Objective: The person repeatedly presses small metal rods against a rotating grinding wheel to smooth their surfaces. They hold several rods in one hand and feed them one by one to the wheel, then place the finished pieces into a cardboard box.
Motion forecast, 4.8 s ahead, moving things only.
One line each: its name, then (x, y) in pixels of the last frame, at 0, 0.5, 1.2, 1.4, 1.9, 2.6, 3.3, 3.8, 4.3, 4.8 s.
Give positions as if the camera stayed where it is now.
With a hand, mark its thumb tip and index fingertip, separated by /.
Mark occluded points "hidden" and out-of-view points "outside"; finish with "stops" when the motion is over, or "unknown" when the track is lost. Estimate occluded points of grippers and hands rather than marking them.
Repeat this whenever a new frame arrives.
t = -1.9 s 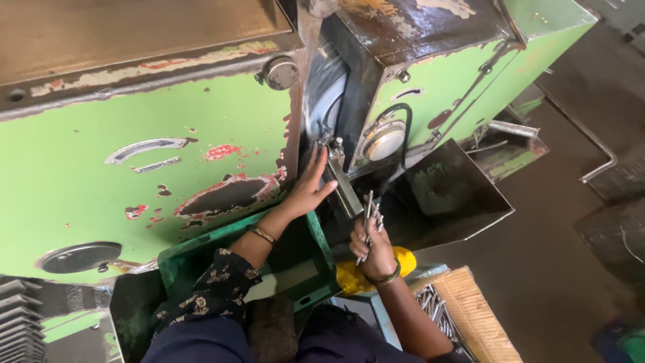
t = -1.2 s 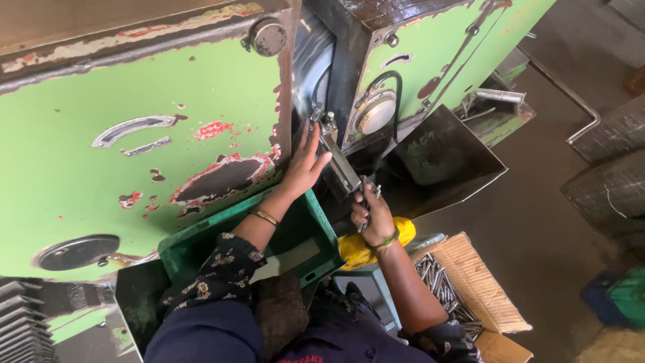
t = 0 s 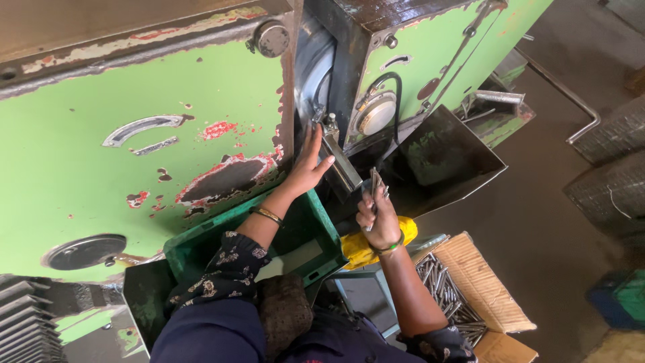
small bunch of steel rods: (375, 197) (364, 202) (373, 203) (372, 205) (372, 200) (360, 203) (368, 203) (363, 184) (352, 193) (363, 201)
left hand: (335, 158)/(318, 122) (342, 177)/(314, 122) (343, 178)/(316, 119) (338, 167)/(316, 120) (328, 156)/(312, 121) (330, 161)/(310, 120) (330, 168)/(309, 121) (326, 158)/(309, 121) (334, 181)/(306, 121) (333, 171)/(306, 125)
right hand: (383, 189)/(373, 179) (366, 190)/(356, 176) (377, 186)/(380, 175) (378, 187)/(377, 177) (376, 188)/(370, 191) (363, 188)/(357, 191) (377, 187)/(370, 182) (364, 187)/(359, 168) (356, 190)/(348, 175) (365, 189)/(362, 186)

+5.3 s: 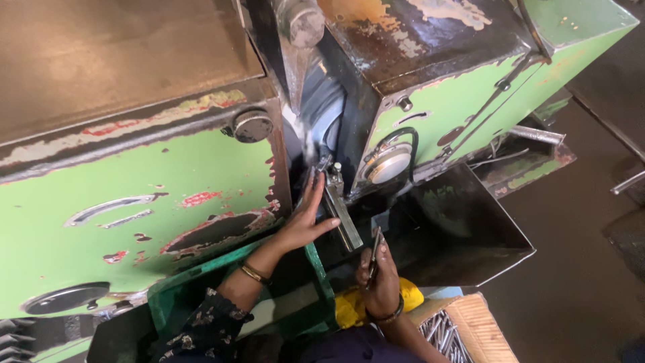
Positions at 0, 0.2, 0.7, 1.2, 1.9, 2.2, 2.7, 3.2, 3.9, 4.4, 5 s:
small bunch of steel rods: (375, 254) (369, 253) (362, 260) (370, 255) (377, 241) (382, 234) (367, 261) (377, 251) (387, 241) (371, 250) hidden
left hand: (338, 222)/(320, 173) (338, 218)/(322, 172) (346, 239)/(321, 172) (337, 211)/(323, 170) (345, 218)/(327, 168) (344, 210)/(328, 169) (352, 232)/(327, 170) (351, 216)/(329, 168) (347, 211)/(330, 165) (345, 204)/(331, 165) (345, 202)/(331, 165)
right hand: (382, 246)/(374, 233) (376, 258)/(370, 231) (370, 250)/(357, 231) (375, 247)/(375, 237) (383, 239)/(375, 228) (384, 244)/(383, 220) (375, 251)/(367, 226) (384, 243)/(383, 229) (395, 242)/(395, 226) (379, 257)/(372, 227) (383, 242)/(368, 224)

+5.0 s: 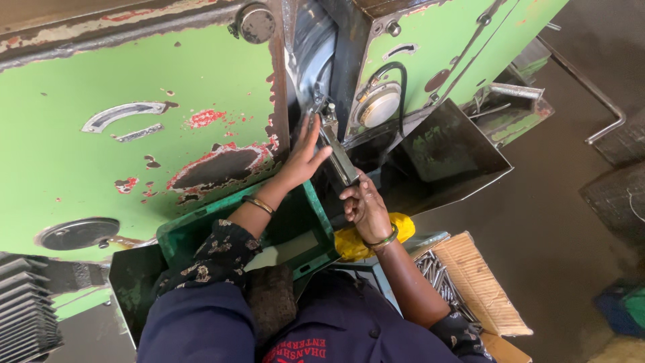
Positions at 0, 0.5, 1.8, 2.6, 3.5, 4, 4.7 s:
left hand: (331, 151)/(316, 115) (338, 167)/(315, 113) (320, 137)/(314, 116) (313, 124)/(311, 118) (303, 122)/(301, 122) (426, 170)/(433, 164) (423, 289)/(431, 270)
right hand: (368, 181)/(354, 169) (369, 181)/(355, 171) (367, 181)/(354, 170) (368, 181)/(355, 171) (358, 189)/(360, 173) (450, 274)/(451, 262) (406, 313)/(447, 286)

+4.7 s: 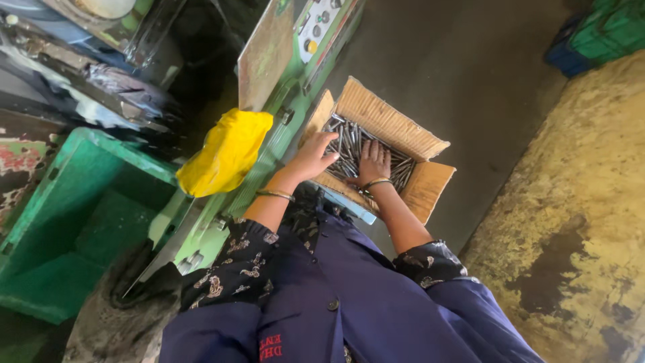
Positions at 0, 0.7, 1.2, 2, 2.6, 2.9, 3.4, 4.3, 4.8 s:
left hand: (340, 155)/(340, 133) (330, 182)/(333, 153) (328, 179)/(331, 153) (332, 180)/(333, 155) (335, 176)/(334, 155) (361, 176)/(363, 162) (372, 191)/(371, 190) (353, 168)/(345, 151) (355, 159)/(344, 139)
right hand: (343, 182)/(370, 135) (343, 178)/(374, 136) (347, 173)/(368, 137) (355, 156)/(364, 136) (349, 152)/(354, 141) (354, 154)/(355, 153) (356, 147)/(362, 136) (349, 165)/(347, 157) (367, 147)/(362, 145)

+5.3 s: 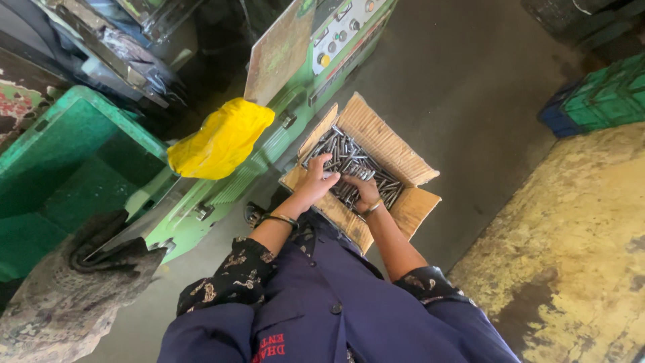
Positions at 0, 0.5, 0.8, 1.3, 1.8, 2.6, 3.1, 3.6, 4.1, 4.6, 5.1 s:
large bunch of steel rods: (361, 174) (358, 185) (369, 172) (360, 182) (375, 177) (197, 90) (208, 88) (215, 86) (210, 93) (216, 85) (217, 86)
left hand: (340, 173)/(333, 153) (341, 174)/(334, 155) (344, 173)/(336, 154) (337, 145)/(344, 118) (109, 19)/outside (144, 41)/outside (142, 49)/outside (137, 48)/outside (158, 69)/outside (156, 68)/outside (131, 40)/outside
right hand: (344, 173)/(346, 164) (341, 186)/(345, 171) (355, 166)/(352, 163) (344, 179)/(342, 176) (370, 161)/(369, 163) (185, 76)/(183, 88) (194, 72)/(192, 74) (208, 70)/(201, 74) (197, 76)/(195, 79) (207, 76)/(203, 70) (213, 74)/(206, 76)

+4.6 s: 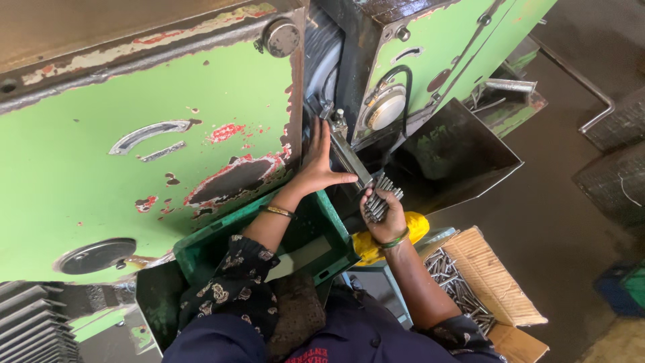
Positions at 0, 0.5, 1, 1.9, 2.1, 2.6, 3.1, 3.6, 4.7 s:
left hand: (352, 178)/(322, 120) (345, 157)/(324, 118) (355, 186)/(322, 119) (354, 179)/(323, 120) (347, 161)/(325, 118) (340, 153)/(325, 117) (341, 152)/(324, 119) (350, 170)/(323, 119) (355, 182)/(322, 120)
right hand: (379, 191)/(375, 185) (386, 192)/(379, 191) (372, 200)/(368, 196) (376, 188)/(374, 188) (378, 190)/(375, 185) (376, 195)/(373, 191) (378, 191)/(374, 188) (387, 188)/(384, 183) (375, 191)/(369, 191)

